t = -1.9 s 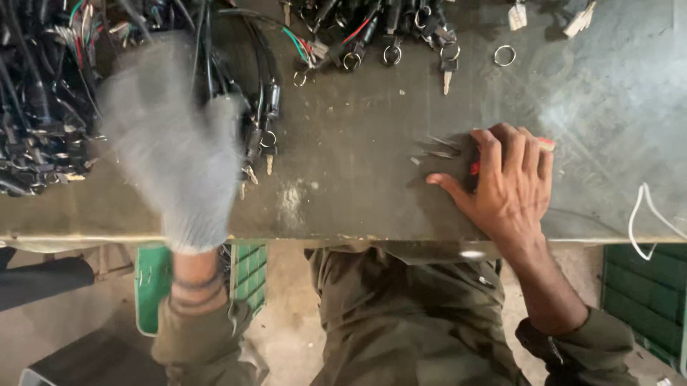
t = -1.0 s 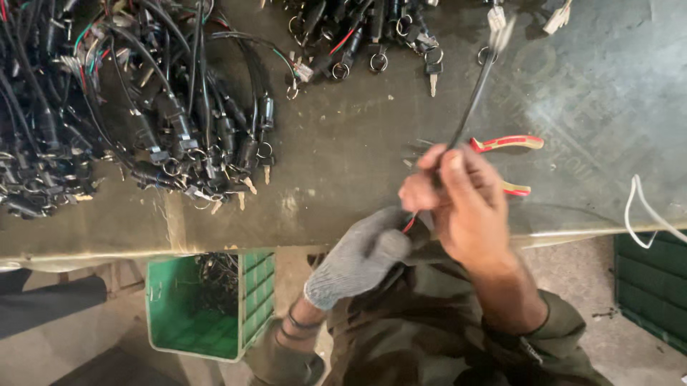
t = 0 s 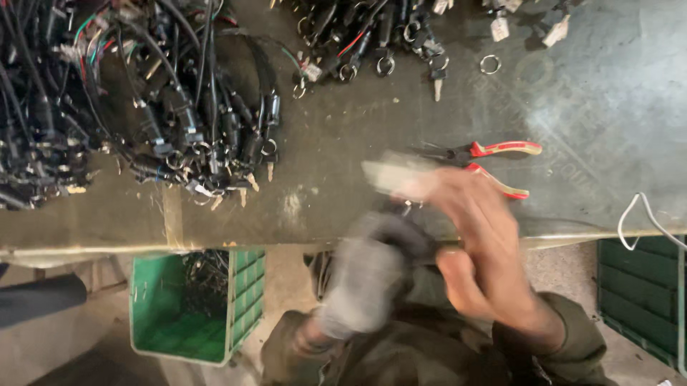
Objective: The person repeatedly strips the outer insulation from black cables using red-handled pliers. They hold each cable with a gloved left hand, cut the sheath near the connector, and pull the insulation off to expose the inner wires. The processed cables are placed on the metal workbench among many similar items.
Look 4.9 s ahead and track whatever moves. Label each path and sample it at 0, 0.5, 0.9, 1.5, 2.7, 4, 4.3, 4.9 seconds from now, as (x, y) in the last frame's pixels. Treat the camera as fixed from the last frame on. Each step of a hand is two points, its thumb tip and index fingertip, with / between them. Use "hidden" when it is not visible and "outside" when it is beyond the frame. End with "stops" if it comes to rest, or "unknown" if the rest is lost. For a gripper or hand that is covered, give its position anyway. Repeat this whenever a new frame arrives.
red-handled pliers: (481, 159) (481, 159) (481, 159) (481, 159) (481, 159) (391, 198) (413, 191) (339, 232)
black cable with key switch: (421, 231) (504, 261) (368, 150) (292, 218) (293, 199) (275, 181) (319, 179) (325, 190)
left hand: (405, 245)/(411, 236) (464, 301)/(460, 283) (354, 218)/(375, 195) (361, 228)/(349, 204) (347, 233)/(354, 202) (288, 244)/(304, 227) (308, 252)/(319, 239) (280, 250)/(295, 214)
right hand: (425, 255)/(418, 219) (650, 219)/(607, 194) (400, 204)/(382, 174) (387, 227)/(384, 198) (366, 232)/(358, 228) (349, 236)/(375, 194) (384, 207)/(396, 190) (334, 235)/(336, 211)

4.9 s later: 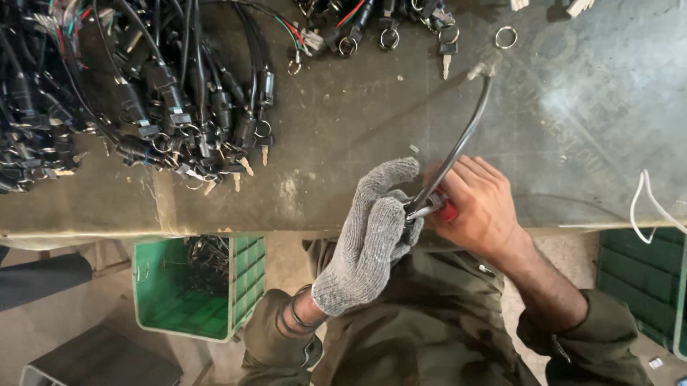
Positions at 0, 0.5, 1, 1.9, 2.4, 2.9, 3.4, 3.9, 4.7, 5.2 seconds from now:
red-handled pliers: (442, 207) (430, 196) (446, 210) (439, 197) (543, 117) stops
black cable with key switch: (456, 150) (418, 131) (457, 129) (459, 132) hidden hidden hidden hidden hidden hidden
black cable with key switch: hidden hidden hidden hidden outside (424, 23) (454, 189) (384, 237) (358, 280) (398, 248)
left hand: (393, 228)/(407, 182) (413, 224)/(389, 169) (405, 218)/(400, 178) (418, 219)/(394, 146) (237, 108)/(111, 44) (382, 161)/(345, 101) (437, 278)/(437, 252) (410, 257)/(416, 219) (227, 251)/(274, 249) (425, 301)/(442, 282)
right hand: (424, 211)/(434, 181) (416, 208)/(428, 182) (444, 218)/(452, 201) (428, 205)/(439, 187) (418, 30)/(397, 11) (451, 78)/(419, 62) (465, 214)/(421, 210) (413, 345)/(393, 286) (395, 283)/(394, 259) (447, 360)/(426, 252)

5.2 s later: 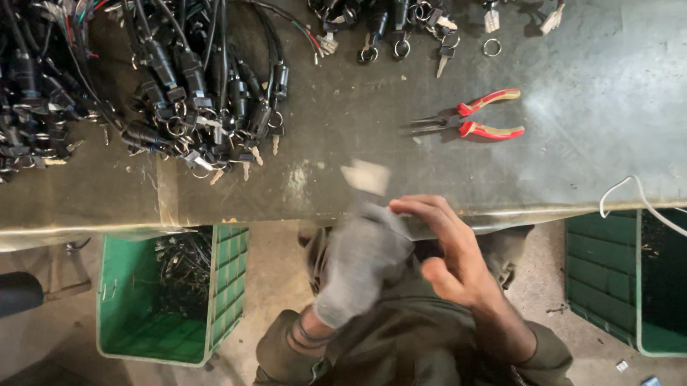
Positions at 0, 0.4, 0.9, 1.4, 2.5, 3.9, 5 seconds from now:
red-handled pliers: (472, 119) (472, 119) (472, 119) (472, 119) (472, 119) (472, 119) (460, 195)
black cable with key switch: (381, 220) (447, 274) (488, 268) (355, 174) (351, 187) (402, 167) (465, 146)
left hand: (403, 259)/(415, 244) (452, 316)/(464, 298) (465, 301)/(462, 288) (384, 217)/(389, 192) (409, 218)/(378, 176) (430, 234)/(429, 186) (411, 195)/(418, 169)
right hand: (420, 276)/(402, 214) (506, 271)/(481, 294) (622, 226)/(544, 257) (397, 231)/(378, 210) (413, 220)/(415, 191) (433, 210)/(429, 193) (422, 196)/(443, 184)

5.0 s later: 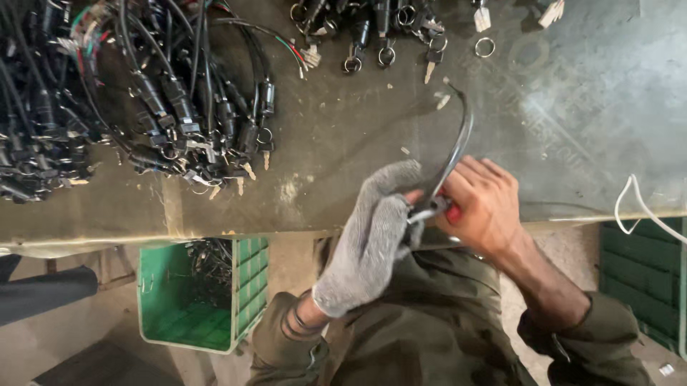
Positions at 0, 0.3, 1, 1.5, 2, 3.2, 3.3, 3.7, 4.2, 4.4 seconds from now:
red-handled pliers: (447, 209) (445, 191) (436, 205) (439, 216) (430, 218) (466, 131) stops
black cable with key switch: (453, 159) (434, 154) (412, 136) (432, 140) (438, 138) hidden hidden hidden hidden hidden
black cable with key switch: hidden hidden hidden hidden hidden (412, 90) (417, 113) (443, 156) (406, 206) (413, 199)
left hand: (396, 210)/(408, 181) (419, 246)/(404, 174) (419, 229)/(387, 172) (406, 222)/(395, 182) (410, 248)/(399, 188) (393, 173)/(359, 136) (396, 175)/(369, 142) (381, 220)/(381, 207) (306, 181)/(346, 168) (387, 214)/(401, 190)
right hand: (421, 203)/(441, 191) (438, 195)/(444, 174) (430, 210)/(434, 190) (431, 214)/(442, 206) (415, 214)/(430, 200) (441, 110)/(416, 109) (437, 134)/(415, 130) (395, 223)/(395, 190) (387, 231)/(400, 228) (387, 229)/(402, 222)

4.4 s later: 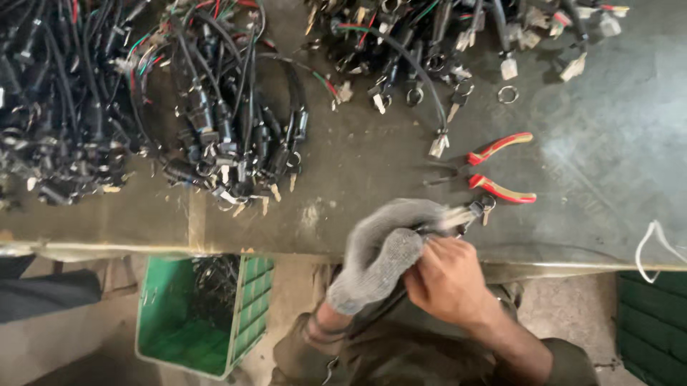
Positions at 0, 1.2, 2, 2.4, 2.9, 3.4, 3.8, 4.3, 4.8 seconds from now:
red-handled pliers: (483, 170) (483, 170) (483, 170) (483, 170) (483, 170) (483, 170) (483, 170) (475, 190) (443, 244)
black cable with key switch: (429, 231) (368, 220) (356, 223) (372, 223) (375, 200) (373, 289) (388, 168) (417, 170) (443, 183)
left hand: (406, 243)/(420, 221) (412, 218)/(406, 201) (422, 237)/(406, 210) (425, 245)/(410, 190) (428, 249)/(426, 229) (421, 296)/(429, 273) (427, 248)/(426, 223) (419, 248)/(414, 222) (430, 283)/(412, 209)
right hand: (401, 258)/(416, 252) (432, 227)/(442, 200) (432, 237)/(434, 212) (435, 245)/(438, 218) (441, 239)/(439, 252) (437, 289)/(409, 272) (446, 232)/(449, 218) (471, 209)/(493, 179) (427, 248)/(433, 220)

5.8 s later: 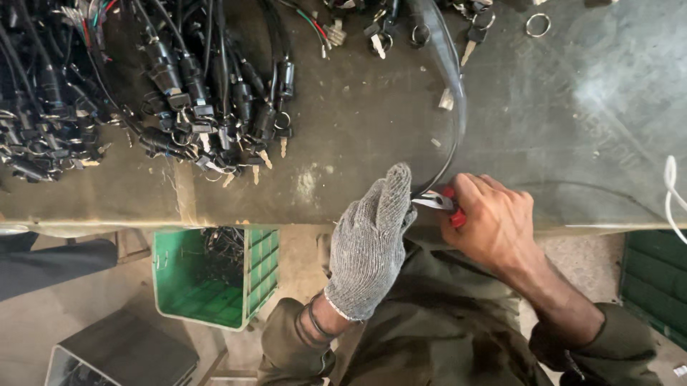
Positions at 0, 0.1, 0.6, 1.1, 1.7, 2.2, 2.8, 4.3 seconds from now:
red-handled pliers: (451, 205) (451, 205) (440, 212) (454, 223) (509, 125) stops
black cable with key switch: (459, 123) (478, 118) (493, 128) (479, 160) (192, 61) stops
black cable with key switch: (437, 12) (437, 12) (437, 12) (437, 12) outside (466, 134) (430, 261) (349, 197)
left hand: (409, 213)/(397, 167) (409, 211)/(397, 166) (402, 222)/(395, 166) (422, 259)/(421, 195) (340, 143)/(307, 89) (446, 229)/(436, 192) (387, 189)/(419, 186) (410, 195)/(399, 172)
right hand: (446, 212)/(458, 195) (442, 213)/(455, 196) (423, 218)/(438, 194) (428, 212)/(441, 191) (412, 9)/outside (556, 130)/(566, 111) (422, 278)/(415, 262) (440, 203)/(435, 184)

